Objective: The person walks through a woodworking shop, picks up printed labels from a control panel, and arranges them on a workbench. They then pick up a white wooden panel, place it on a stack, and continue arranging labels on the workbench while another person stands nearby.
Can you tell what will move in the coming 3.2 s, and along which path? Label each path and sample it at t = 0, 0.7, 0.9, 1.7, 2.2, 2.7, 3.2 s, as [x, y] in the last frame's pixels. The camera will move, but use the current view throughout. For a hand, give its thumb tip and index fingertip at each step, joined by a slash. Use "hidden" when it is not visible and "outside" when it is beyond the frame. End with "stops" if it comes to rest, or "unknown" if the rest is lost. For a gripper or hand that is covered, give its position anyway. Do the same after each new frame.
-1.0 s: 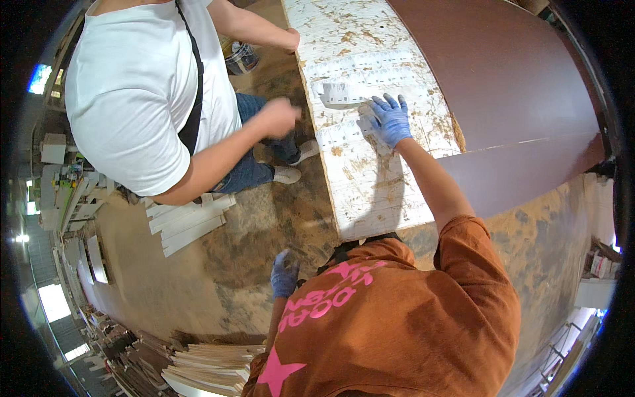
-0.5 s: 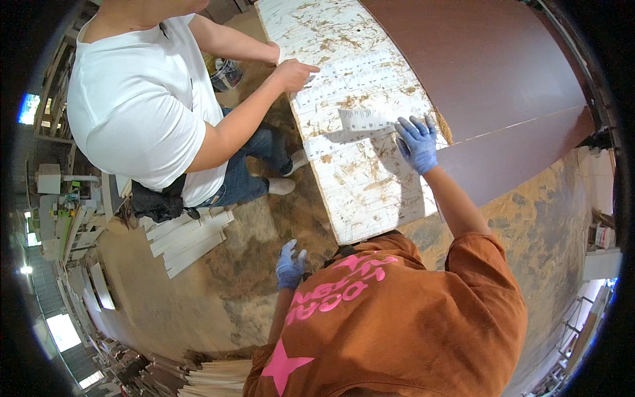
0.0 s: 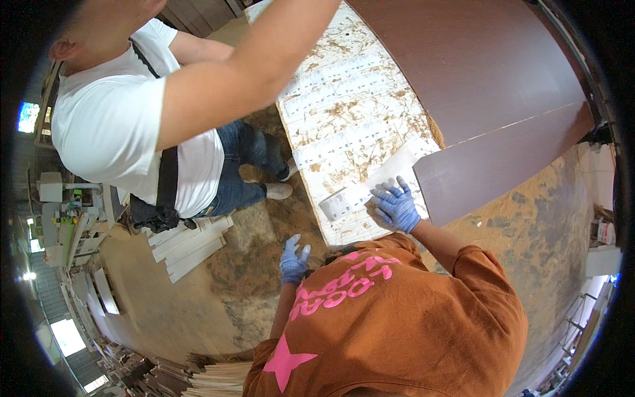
left hand: [308, 247]/[297, 236] [316, 242]/[304, 229] [320, 240]/[309, 226] [299, 251]/[294, 236] [319, 242]/[318, 224] [316, 251]/[314, 235] [315, 255]/[313, 238]
right hand: [378, 210]/[375, 199] [372, 211]/[370, 204] [376, 212]/[376, 204] [365, 144]/[371, 130] [363, 240]/[368, 231] [367, 239]/[372, 227] [396, 182]/[399, 167]

